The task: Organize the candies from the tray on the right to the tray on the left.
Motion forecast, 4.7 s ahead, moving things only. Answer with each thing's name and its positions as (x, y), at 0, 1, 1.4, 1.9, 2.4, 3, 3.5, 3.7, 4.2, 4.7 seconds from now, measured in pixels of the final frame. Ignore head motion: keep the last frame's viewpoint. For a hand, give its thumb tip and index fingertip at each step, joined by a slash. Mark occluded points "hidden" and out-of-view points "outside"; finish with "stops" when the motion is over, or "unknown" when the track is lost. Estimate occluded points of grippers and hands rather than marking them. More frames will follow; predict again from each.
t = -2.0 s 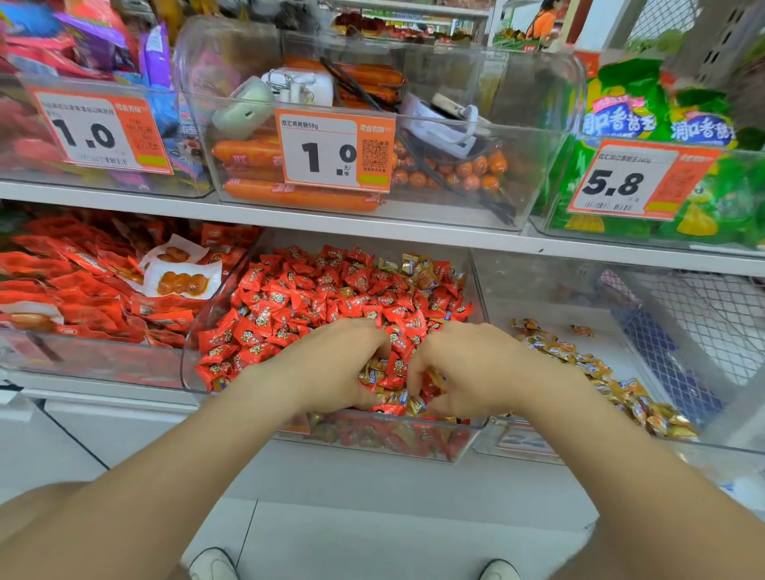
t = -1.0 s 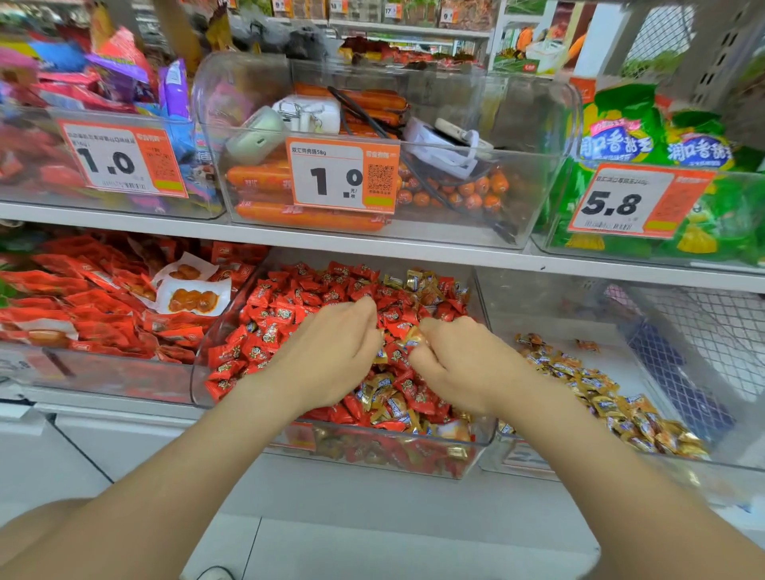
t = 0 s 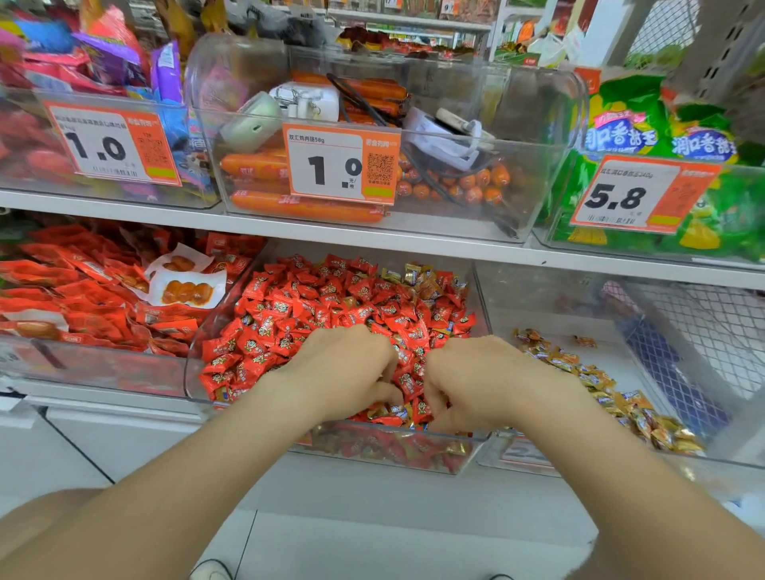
first bunch of gold-wrapped candies: hidden (402, 382) (407, 368) (383, 345) (407, 337) (440, 325) (570, 344) hidden hidden hidden
second bunch of gold-wrapped candies: hidden (364, 357) (358, 375) (353, 366) (360, 375) (366, 372) (438, 345) (542, 355) hidden hidden
left hand: (404, 394)/(380, 380) (363, 360)/(366, 367) (369, 396)/(367, 373) (339, 363)/(361, 368) (375, 401)/(379, 374) (384, 402)/(373, 377) (477, 344)/(474, 333) (581, 364)/(589, 365) (614, 355)/(614, 372) (392, 353)/(385, 352)
right hand: (437, 417)/(454, 409) (391, 402)/(393, 386) (392, 380)/(401, 372) (394, 358)/(389, 372) (385, 369)/(390, 368) (418, 310)/(431, 324) (554, 327)/(549, 341) (620, 370)/(617, 379) (629, 353)/(601, 350) (444, 348)/(429, 353)

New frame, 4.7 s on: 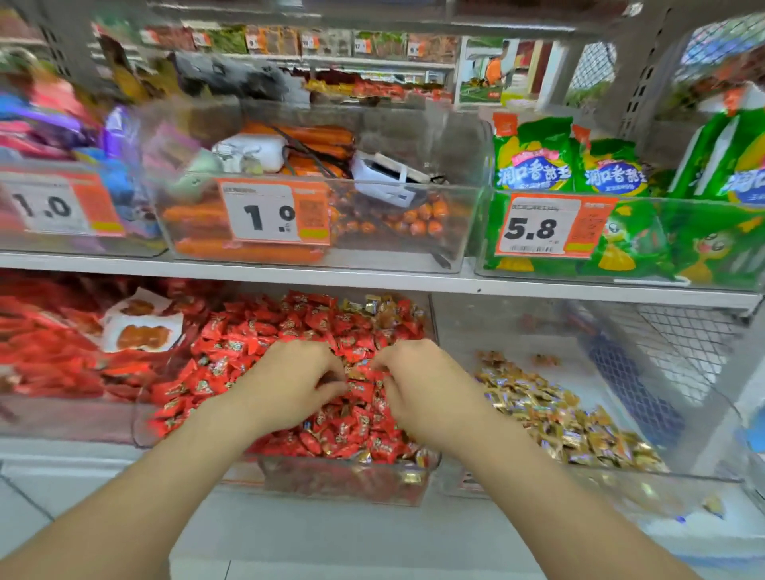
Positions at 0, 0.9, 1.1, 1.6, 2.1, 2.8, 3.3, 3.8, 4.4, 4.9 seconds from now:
third bunch of gold-wrapped candies: hidden hidden (392, 349) hidden hidden hidden (378, 381) (372, 364) (533, 391) hidden
fourth bunch of gold-wrapped candies: hidden hidden hidden hidden hidden hidden hidden (323, 354) (374, 366) (528, 391)
left hand: (346, 385)/(342, 384) (324, 365)/(322, 374) (331, 377)/(325, 376) (336, 370)/(349, 366) (324, 341)/(320, 362) (318, 370)/(345, 348) (335, 366)/(327, 371) (336, 311)/(337, 343) (398, 353)/(407, 348) (553, 389)/(555, 390)
right hand: (395, 377)/(381, 383) (366, 354)/(354, 362) (388, 354)/(376, 372) (369, 359)/(372, 377) (381, 355)/(361, 363) (389, 386)/(370, 371) (359, 369)/(362, 370) (368, 344)/(359, 342) (516, 398)/(514, 399) (573, 385)/(550, 382)

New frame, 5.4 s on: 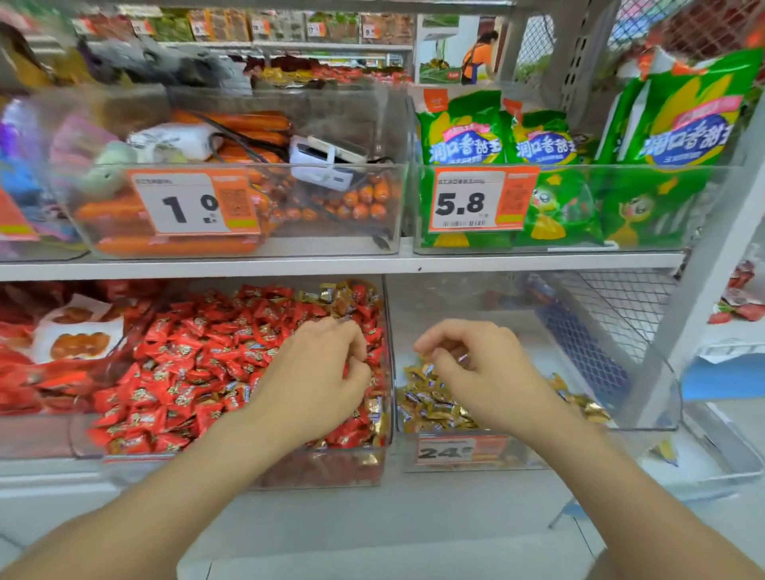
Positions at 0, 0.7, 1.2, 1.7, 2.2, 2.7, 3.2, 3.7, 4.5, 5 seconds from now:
heap of mixed red and gold candies: (335, 299) (310, 308) (291, 336) (280, 374) hidden hidden hidden hidden hidden hidden
fifth bunch of gold-wrapped candies: hidden hidden hidden hidden (304, 372) (319, 353) (315, 355) (311, 359) (324, 366) (331, 370)
sixth bunch of gold-wrapped candies: hidden hidden hidden hidden hidden (267, 439) (257, 348) (273, 359) (291, 357) (301, 355)
left hand: (357, 362)/(362, 362) (291, 341)/(289, 332) (271, 372)/(278, 306) (265, 392)/(255, 379) (291, 456)/(273, 415) (275, 459)/(281, 435) (262, 346)/(239, 371) (288, 359)/(284, 366) (288, 346)/(302, 316) (299, 363)/(306, 362)
right hand: (440, 353)/(418, 357) (326, 320)/(332, 309) (312, 346)/(299, 307) (336, 358)/(304, 338) (279, 402)/(285, 340) (332, 324)/(318, 343) (280, 449)/(317, 433) (309, 367)/(327, 380) (324, 421)/(309, 363) (322, 385)/(324, 370)

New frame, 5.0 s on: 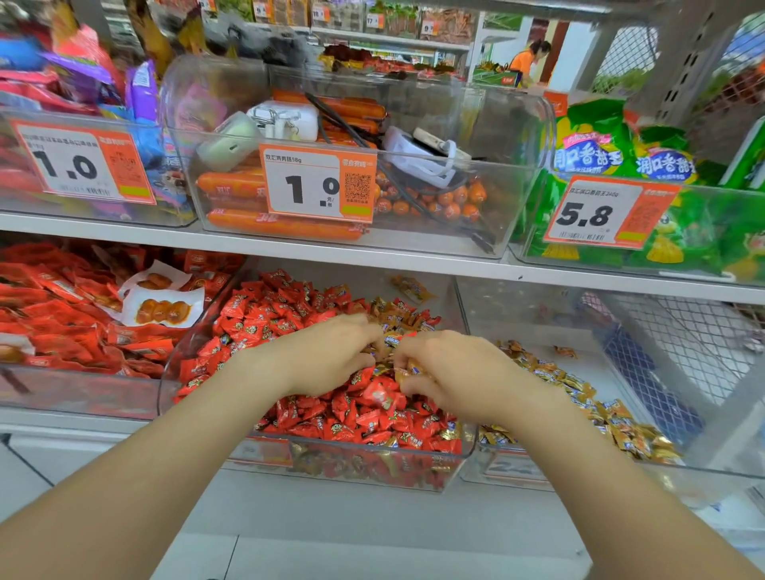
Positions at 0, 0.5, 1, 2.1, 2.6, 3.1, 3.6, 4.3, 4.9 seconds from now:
fifth bunch of gold-wrapped candies: (408, 368) (413, 332) (576, 368) hidden hidden hidden hidden hidden hidden
sixth bunch of gold-wrapped candies: (375, 349) (339, 312) (446, 354) hidden hidden hidden hidden hidden hidden
seventh bunch of gold-wrapped candies: hidden hidden hidden hidden hidden hidden (374, 344) (401, 312) (386, 329)
eighth bunch of gold-wrapped candies: hidden hidden hidden hidden hidden hidden (345, 356) (339, 324) (363, 352)
left hand: (373, 357)/(378, 356) (370, 302)/(344, 322) (482, 358)/(480, 352) (410, 377)/(389, 348) (328, 335)/(363, 337) (327, 339)/(356, 340) (356, 361)/(354, 355) (369, 313)/(328, 335) (362, 369)/(373, 349)
right hand: (399, 382)/(399, 367) (407, 325)/(411, 328) (556, 372)/(564, 371) (434, 366)/(408, 346) (392, 374)/(387, 345) (415, 327)/(380, 323) (356, 357)/(356, 344) (389, 308)/(392, 330) (398, 320)/(380, 316)

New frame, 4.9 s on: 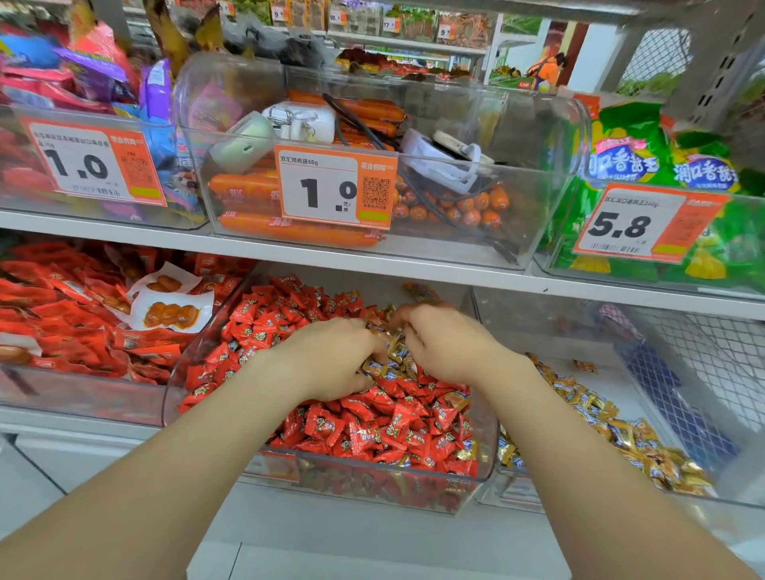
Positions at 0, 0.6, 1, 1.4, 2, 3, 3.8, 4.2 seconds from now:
seventh bunch of gold-wrapped candies: (399, 338) (388, 352) (401, 338) (440, 341) (609, 400) hidden hidden hidden
eighth bunch of gold-wrapped candies: (374, 362) (380, 352) (384, 343) (389, 333) (603, 381) hidden hidden hidden
heap of red-wrapped candies: hidden hidden (369, 419) (369, 419) (369, 419) (369, 419) (371, 419) (365, 342)
left hand: (374, 381)/(385, 359) (363, 321)/(332, 352) (357, 305)/(364, 320) (427, 332)/(407, 349) (632, 381)/(605, 387) (472, 401)/(472, 351) (396, 455)/(379, 392) (356, 382)/(358, 330)
right hand: (412, 330)/(393, 325) (377, 371)/(374, 342) (387, 328)/(392, 323) (426, 321)/(420, 322) (601, 379)/(588, 381) (508, 341)/(485, 344) (366, 454)/(352, 397) (396, 359)/(375, 325)

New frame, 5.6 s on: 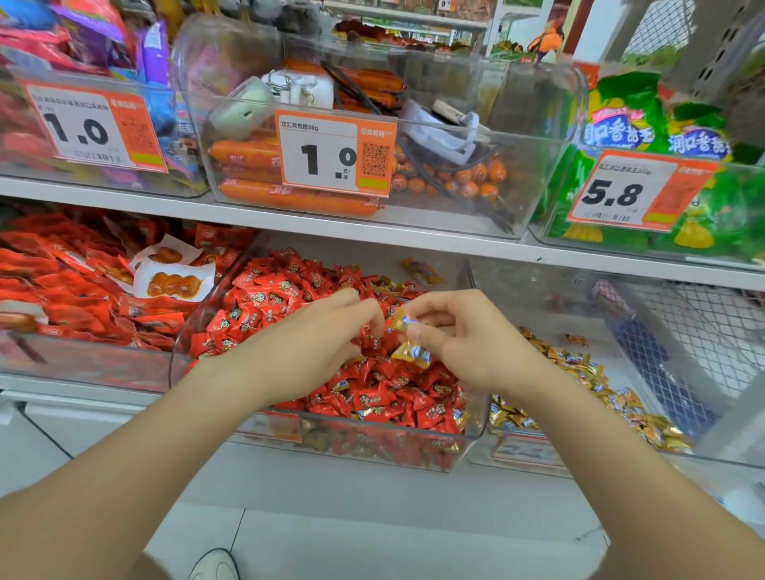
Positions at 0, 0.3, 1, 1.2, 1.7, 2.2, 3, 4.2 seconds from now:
ninth bunch of gold-wrapped candies: (408, 340) (439, 328) (469, 343) (492, 343) (518, 360) (512, 345) (508, 340) (500, 320)
tenth bunch of gold-wrapped candies: hidden hidden (373, 399) (390, 364) (450, 416) (397, 356) (444, 391) (417, 388)
left hand: (357, 348)/(378, 339) (366, 375)/(380, 386) (377, 406)/(373, 397) (392, 373)/(392, 366) (458, 421)/(460, 408) (420, 359)/(404, 355) (449, 394)/(439, 383) (436, 417)/(426, 391)
right hand: (409, 326)/(400, 319) (462, 311)/(430, 329) (460, 324)/(466, 339) (486, 327)/(471, 332) (508, 334)/(491, 334) (472, 352)/(475, 358) (478, 335)/(476, 346) (481, 321)/(474, 316)

